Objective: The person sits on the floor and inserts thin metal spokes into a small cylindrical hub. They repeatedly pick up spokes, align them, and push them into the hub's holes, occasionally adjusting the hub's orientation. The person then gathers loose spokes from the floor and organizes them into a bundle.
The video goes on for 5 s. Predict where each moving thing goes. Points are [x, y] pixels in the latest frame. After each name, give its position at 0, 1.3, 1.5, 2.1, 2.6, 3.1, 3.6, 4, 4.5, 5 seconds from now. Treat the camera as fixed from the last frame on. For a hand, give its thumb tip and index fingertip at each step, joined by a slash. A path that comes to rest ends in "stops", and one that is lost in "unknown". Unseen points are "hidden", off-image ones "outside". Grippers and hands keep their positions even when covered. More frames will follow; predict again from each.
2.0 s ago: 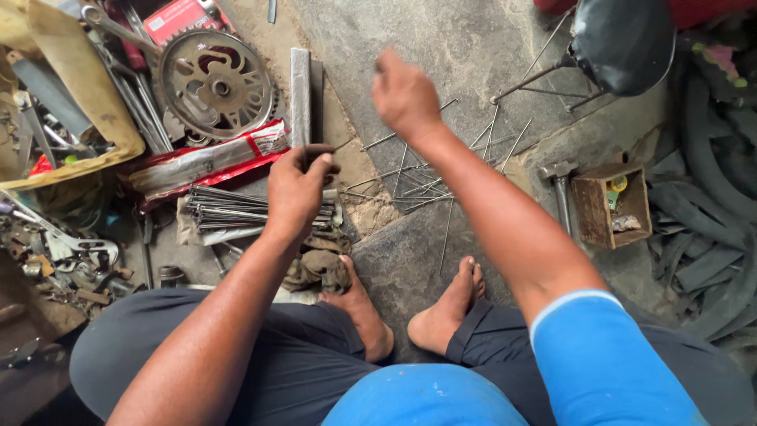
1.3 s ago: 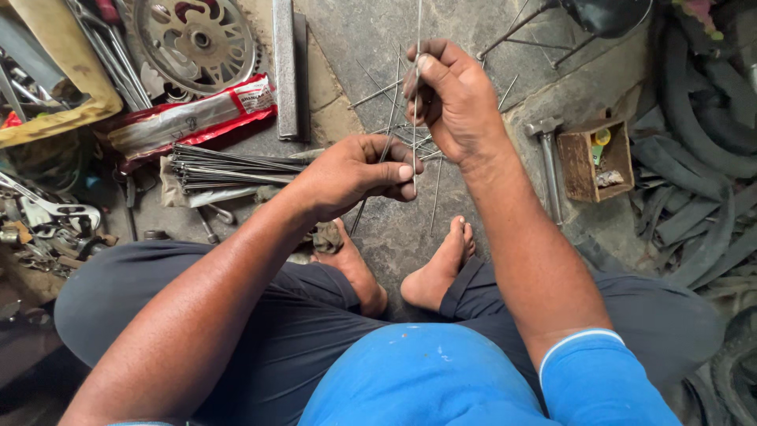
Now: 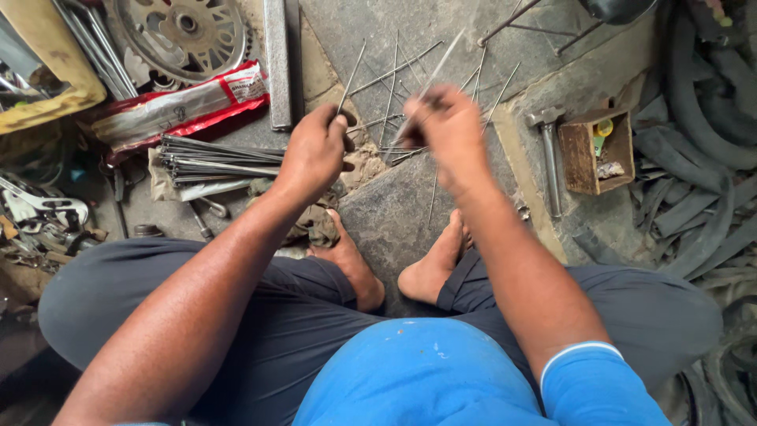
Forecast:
small bundle of metal spokes: [334, 124] [307, 115] [338, 131] [378, 158] [380, 162] [322, 118] [338, 113] [335, 122] [363, 131] [347, 124]
thin metal spoke: [392, 89] [408, 79] [415, 92] [416, 98] [421, 106] [543, 170] [538, 199] hidden hidden hidden
thin metal spoke: [433, 195] [433, 195] [433, 195] [433, 195] [433, 195] [433, 195] [437, 187] [427, 200] [402, 199] [406, 209]
left hand: [346, 113]/[352, 122] [320, 107]/[325, 115] [367, 133]/[370, 136] [401, 174]/[406, 178] [407, 179]/[406, 182] [334, 114]/[345, 124] [348, 116]/[356, 127] [348, 122]/[354, 132] [392, 150]/[396, 137] [380, 143]/[377, 125]
right hand: [410, 102]/[414, 102] [408, 76]/[409, 75] [426, 64]/[426, 64] [428, 70]/[417, 58] [429, 80]/[416, 69] [535, 156]/[540, 148] [426, 177]/[438, 179] [415, 198]/[420, 200] [400, 218]/[388, 209] [411, 204]/[400, 195]

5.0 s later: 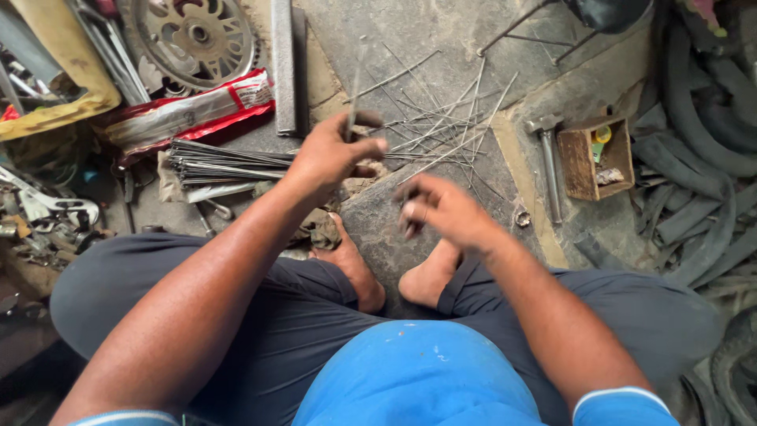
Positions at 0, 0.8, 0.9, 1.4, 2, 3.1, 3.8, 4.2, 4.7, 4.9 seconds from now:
small bundle of metal spokes: [349, 128] [346, 128] [345, 128] [342, 119] [354, 121] [352, 128] [358, 154] [306, 125] [292, 100] [307, 108]
thin metal spoke: [440, 159] [435, 161] [434, 162] [409, 174] [390, 217] [385, 205] [372, 149] hidden hidden hidden
left hand: [381, 146]/[378, 129] [356, 126]/[363, 139] [355, 127]/[362, 138] [370, 129]/[372, 114] [388, 142]/[388, 124] [387, 144]/[390, 118] [365, 137]/[384, 145] [322, 114]/[329, 126] [303, 99]/[315, 104] [316, 113]/[325, 115]
right hand: [411, 206]/[400, 198] [444, 160]/[437, 158] [436, 162]/[431, 161] [410, 169]/[409, 162] [391, 198]/[381, 190] [389, 200]/[375, 194] [369, 188]/[365, 167] [392, 145]/[389, 131] [361, 98]/[353, 94] [378, 45]/[375, 49]

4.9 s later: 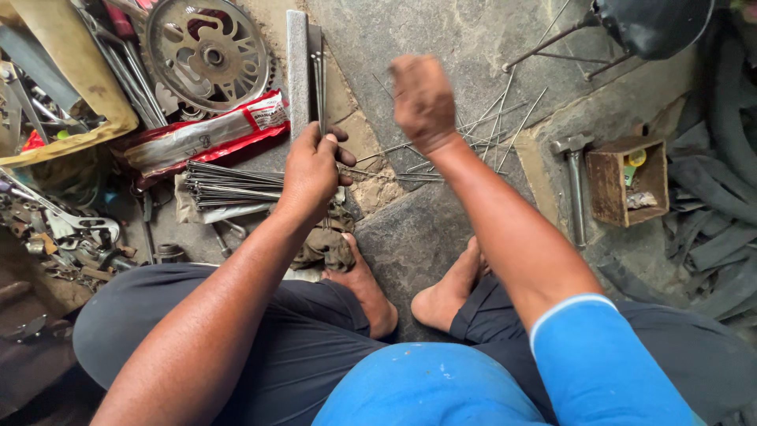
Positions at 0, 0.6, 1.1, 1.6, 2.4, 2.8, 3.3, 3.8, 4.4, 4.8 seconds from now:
small bundle of metal spokes: [322, 133] [361, 149] [361, 148] [367, 151] [366, 155] [366, 156] [372, 184] [350, 182] [345, 152] [349, 154]
slightly bent metal spoke: [405, 89] [410, 240] [407, 245] [404, 247] [400, 251] [398, 252] [414, 223] [376, 205] hidden hidden
thin metal spoke: hidden hidden hidden hidden hidden hidden hidden hidden [465, 127] [456, 102]
left hand: [331, 138]/[341, 139] [394, 167]/[397, 153] [393, 171]/[396, 159] [400, 178]/[402, 168] [398, 182]/[399, 168] [401, 183]/[400, 173] [385, 174]/[400, 186] [365, 158]/[369, 168] [357, 149]/[362, 159] [362, 154]/[366, 164]
right hand: [397, 67]/[394, 70] [405, 183]/[397, 170] [402, 230]/[397, 200] [405, 230]/[395, 202] [401, 234]/[390, 207] [401, 234]/[389, 209] [428, 220]/[415, 200] [393, 231]/[376, 220] [435, 124]/[441, 120] [438, 117]/[446, 116]

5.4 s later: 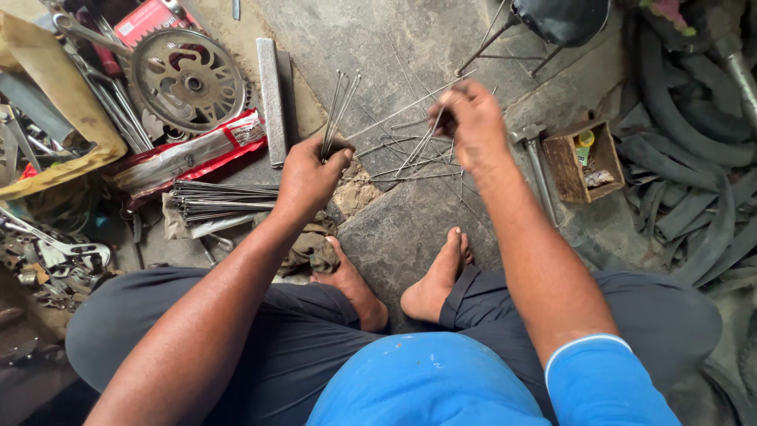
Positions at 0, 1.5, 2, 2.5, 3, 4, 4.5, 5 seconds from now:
small bundle of metal spokes: [324, 149] [304, 150] [306, 153] [308, 145] [325, 147] [330, 166] [337, 180] [309, 154]
thin metal spoke: [408, 108] [536, 196] hidden hidden hidden hidden hidden hidden
thin metal spoke: hidden [385, 106] [384, 104] [364, 89] [364, 223] [369, 218] [355, 172] hidden
left hand: [348, 152]/[348, 151] [313, 144]/[322, 148] [312, 143]/[322, 146] [319, 138]/[328, 142] [355, 156]/[355, 144] [338, 154]/[353, 157] [346, 165]/[362, 172] [317, 149]/[326, 159]
right hand: [446, 95]/[448, 94] [521, 179]/[530, 171] [378, 136]/[370, 132] [364, 99]/[360, 91] [362, 183]/[353, 171] [374, 193]/[361, 179] [358, 205]/[352, 189] [378, 182]/[364, 170]

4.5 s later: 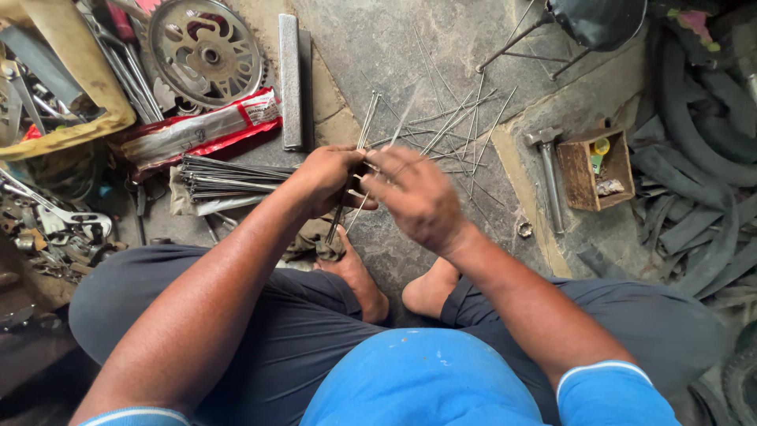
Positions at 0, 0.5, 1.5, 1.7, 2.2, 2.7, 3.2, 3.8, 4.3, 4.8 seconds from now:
small bundle of metal spokes: [351, 168] [324, 139] [333, 142] [345, 139] [374, 170] [379, 175] [342, 147] [338, 145] [327, 137] [363, 163]
thin metal spoke: hidden hidden [474, 98] [443, 124] [416, 117] [411, 120] [420, 112] hidden hidden hidden
thin metal spoke: hidden hidden hidden hidden hidden hidden [416, 172] [417, 170] [422, 139] [410, 121]
left hand: [361, 153]/[377, 162] [333, 134]/[340, 146] [353, 140]/[352, 146] [372, 150]/[370, 152] [399, 189]/[403, 187] [404, 189]/[404, 190] [360, 142]/[359, 155] [348, 145]/[345, 161] [355, 142]/[357, 140] [396, 175]/[401, 176]
right hand: [376, 194]/[371, 178] [393, 173]/[380, 159] [480, 79]/[484, 82] [463, 95]/[465, 98] [427, 95]/[423, 95] [419, 96]/[411, 93] [417, 102]/[419, 99] [410, 190]/[402, 183] [419, 141]/[422, 132] [418, 101]/[411, 92]

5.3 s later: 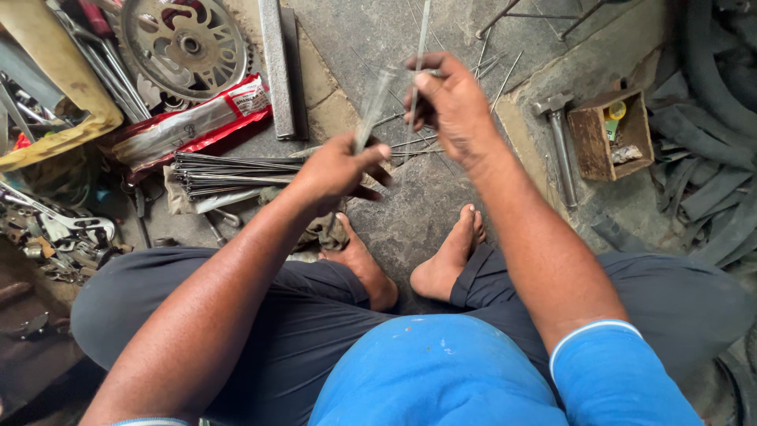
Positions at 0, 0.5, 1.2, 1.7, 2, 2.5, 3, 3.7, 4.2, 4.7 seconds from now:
small bundle of metal spokes: [357, 148] [311, 116] [283, 100] [387, 143] [443, 199] [463, 230] [440, 222] [419, 189] [365, 155] [366, 152]
thin metal spoke: [419, 71] [526, 189] hidden hidden hidden hidden hidden hidden hidden hidden
thin metal spoke: hidden hidden [385, 73] [470, 75] [537, 115] [518, 171] [499, 154] [477, 138] hidden hidden
left hand: [384, 149]/[384, 152] [322, 113]/[330, 116] [296, 99]/[302, 106] [412, 156]/[420, 150] [468, 228]/[479, 199] [493, 253]/[491, 227] [467, 232]/[467, 223] [438, 191]/[442, 189] [372, 149]/[382, 158] [374, 147]/[384, 153]
right hand: [420, 81]/[414, 71] [519, 146]/[518, 137] [386, 76]/[386, 82] [473, 75]/[471, 70] [538, 119]/[535, 106] [512, 204]/[508, 193] [501, 176]/[493, 172] [474, 156]/[468, 153] [430, 177]/[430, 171] [484, 106]/[496, 106]

